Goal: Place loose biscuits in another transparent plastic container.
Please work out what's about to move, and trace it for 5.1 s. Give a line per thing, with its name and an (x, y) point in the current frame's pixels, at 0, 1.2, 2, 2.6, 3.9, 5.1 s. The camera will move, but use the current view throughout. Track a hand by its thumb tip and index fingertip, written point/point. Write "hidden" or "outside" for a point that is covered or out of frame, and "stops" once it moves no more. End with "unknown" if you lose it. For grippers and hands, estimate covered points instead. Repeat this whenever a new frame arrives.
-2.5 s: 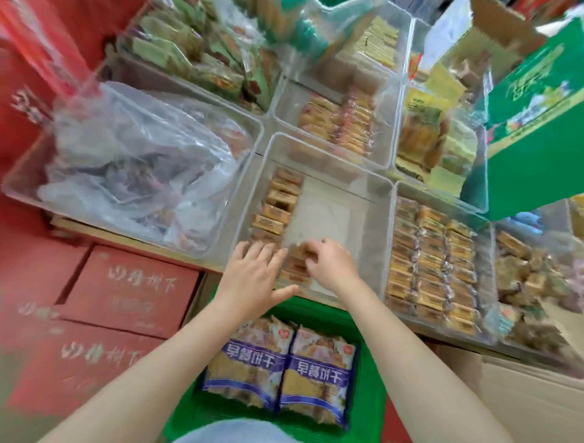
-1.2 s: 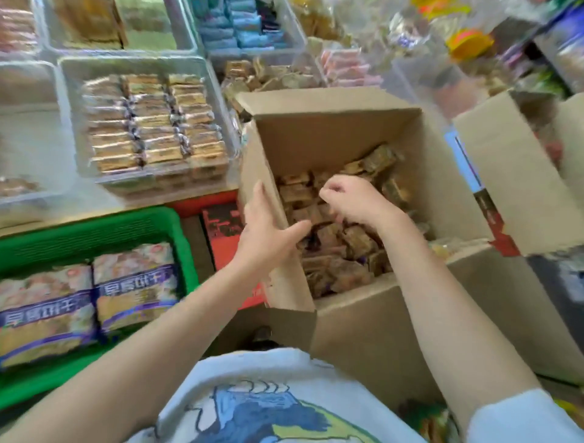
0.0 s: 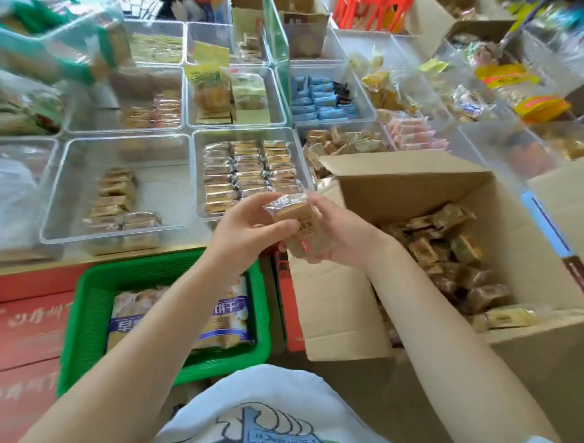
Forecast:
cardboard box flap: (336, 288) (336, 288) (346, 266) (355, 270) (274, 228) (274, 228)
wrapped brown biscuit pack: (297, 222) (138, 210) stops
wrapped brown biscuit pack: hidden hidden hidden hidden (143, 175) (142, 202)
left hand: (292, 223)/(279, 197) (95, 226)/(97, 245) (369, 244)/(334, 212) (365, 244)/(343, 208) (94, 174)/(103, 177) (120, 231)/(119, 232)
right hand: (298, 194)/(273, 218) (137, 207)/(139, 198) (406, 198)/(394, 200) (350, 250)/(364, 228) (115, 180)/(133, 163) (159, 185)/(153, 191)

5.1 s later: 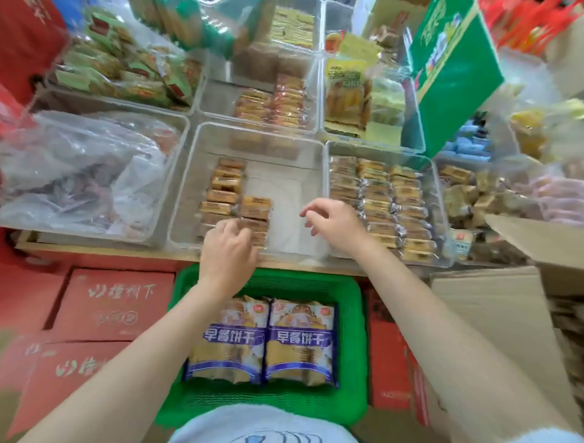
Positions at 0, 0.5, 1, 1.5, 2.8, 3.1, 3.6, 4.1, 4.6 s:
cardboard box flap: (497, 338) (573, 410) (577, 416) (551, 408) (479, 295) (479, 295) (479, 295) (499, 379) (496, 384)
wrapped brown biscuit pack: hidden hidden hidden outside (252, 197) (260, 190) stops
left hand: (255, 251)/(251, 250) outside/(573, 336) outside outside/(572, 330) (220, 220)/(216, 230) (224, 222)/(222, 229) (488, 329)/(485, 315) outside/(571, 345) outside/(566, 341)
right hand: (317, 215)/(307, 218) outside/(580, 358) (517, 431)/(503, 393) outside (248, 203)/(259, 186) (263, 210)/(264, 207) outside (540, 329)/(543, 306) (528, 319)/(530, 307)

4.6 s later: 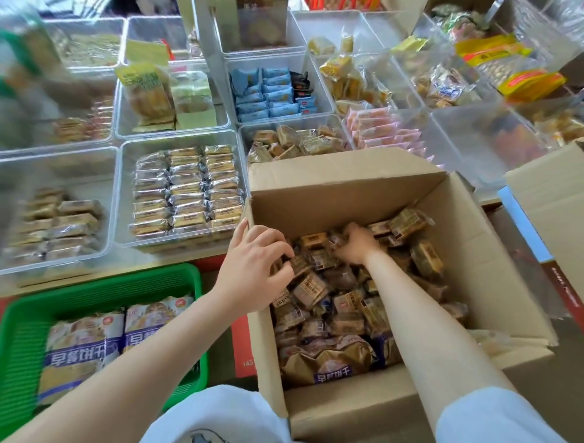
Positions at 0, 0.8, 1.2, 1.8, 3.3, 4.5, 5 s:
cardboard box flap: (262, 315) (272, 267) (272, 267) (272, 267) (241, 300) stops
wrapped brown biscuit pack: (338, 239) (73, 227) (51, 209) (82, 204) hidden hidden (82, 200)
wrapped brown biscuit pack: hidden hidden hidden hidden hidden (305, 265) (93, 226)
left hand: (291, 257)/(295, 254) (66, 249)/(47, 210) (22, 245)/(6, 223) (10, 244)/(16, 251) (331, 304)/(324, 290) (305, 264)/(290, 252) (18, 263)/(19, 253)
right hand: (333, 246)/(343, 235) (38, 220)/(31, 225) (27, 214)/(49, 205) (72, 203)/(81, 192) (361, 297)/(358, 287) (317, 268)/(304, 255) (77, 235)/(80, 218)

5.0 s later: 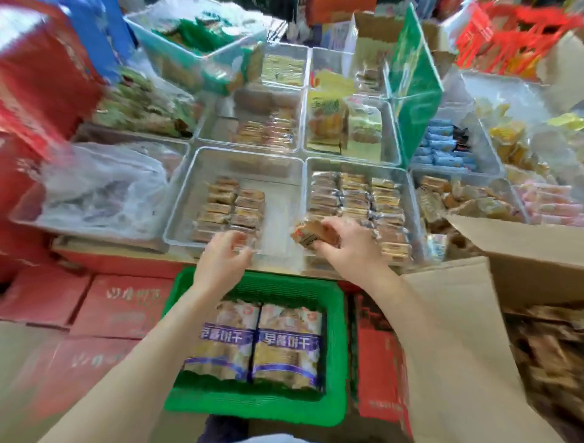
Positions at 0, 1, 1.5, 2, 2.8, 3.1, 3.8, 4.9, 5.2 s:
cardboard box flap: (461, 329) (461, 329) (461, 329) (461, 329) (446, 354) (447, 354) (454, 336) stops
wrapped brown biscuit pack: (315, 234) (245, 185) (254, 186) stops
wrapped brown biscuit pack: hidden hidden hidden hidden (442, 364) (513, 330) (334, 243) (260, 248) (255, 245)
left hand: (242, 246)/(237, 236) (201, 220)/(200, 200) (198, 216)/(197, 203) (436, 314)/(433, 291) (516, 372)/(513, 315) (547, 373)/(517, 313) (317, 274)/(283, 226) (215, 242)/(204, 250) (233, 238)/(231, 245)
right hand: (311, 240)/(311, 225) (256, 193)/(251, 180) (233, 223)/(232, 226) (477, 290)/(460, 283) (460, 380)/(439, 355) (528, 324)/(502, 325) (330, 253)/(328, 235) (255, 245)/(261, 246) (274, 219)/(269, 226)

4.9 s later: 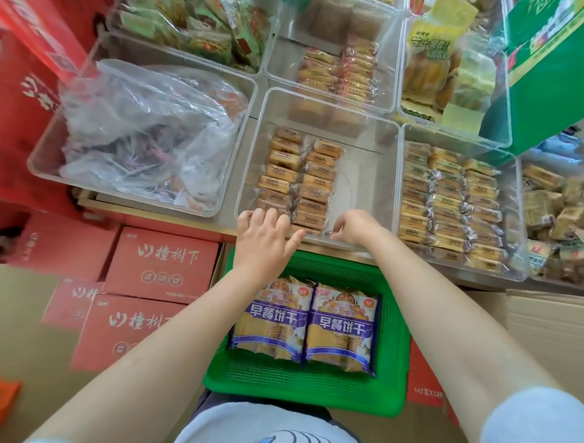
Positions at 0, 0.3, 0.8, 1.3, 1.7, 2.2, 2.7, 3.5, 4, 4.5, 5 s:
cardboard box flap: (543, 343) (543, 343) (533, 384) (531, 375) (556, 388) (569, 395) (569, 395) (569, 395) (569, 395) (565, 397) (541, 382)
wrapped brown biscuit pack: hidden hidden hidden hidden outside outside (370, 214) (337, 230) (343, 228) stops
wrapped brown biscuit pack: hidden hidden hidden hidden hidden hidden hidden hidden hidden outside (539, 311)
left hand: (298, 230)/(278, 234) (328, 232)/(318, 236) outside outside outside outside (292, 235)/(287, 220) (281, 228)/(273, 233) (375, 281)/(375, 278) outside outside
right hand: (332, 231)/(336, 230) (396, 224)/(383, 229) outside (527, 374)/(528, 343) outside outside (374, 222)/(377, 210) (342, 224)/(341, 223) (467, 261)/(448, 260) outside (544, 314)/(548, 311)

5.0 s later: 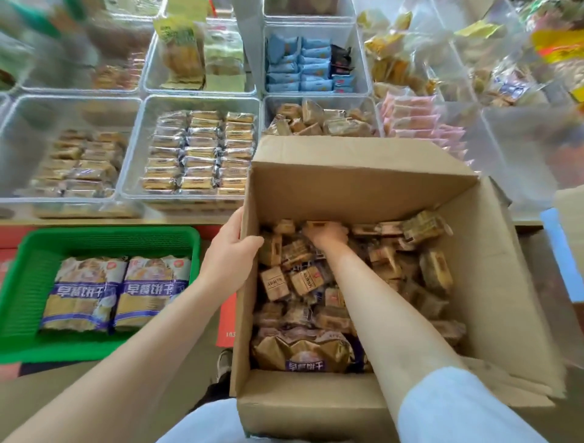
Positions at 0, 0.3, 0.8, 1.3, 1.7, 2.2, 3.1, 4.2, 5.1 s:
cardboard box flap: (245, 274) (243, 278) (253, 276) (280, 250) (280, 250) (280, 250) (280, 250) (249, 276) (234, 286)
wrapped brown biscuit pack: (318, 227) (314, 226) (290, 188) (49, 174) (63, 161) (105, 179) (116, 186) (106, 187) (106, 187)
left hand: (260, 238)/(260, 203) (260, 234)/(257, 201) (260, 218)/(256, 205) (31, 184)/(37, 166) (26, 188)/(37, 193) (37, 180)/(33, 201) (35, 180)/(35, 197) (259, 271)/(248, 213) (262, 248)/(243, 200)
right hand: (304, 225)/(330, 226) (301, 225)/(339, 222) (294, 199)/(290, 179) (49, 181)/(69, 166) (50, 160)/(64, 157) (101, 159)/(98, 164) (107, 179)/(112, 181) (309, 236)/(306, 236) (308, 189)/(288, 208)

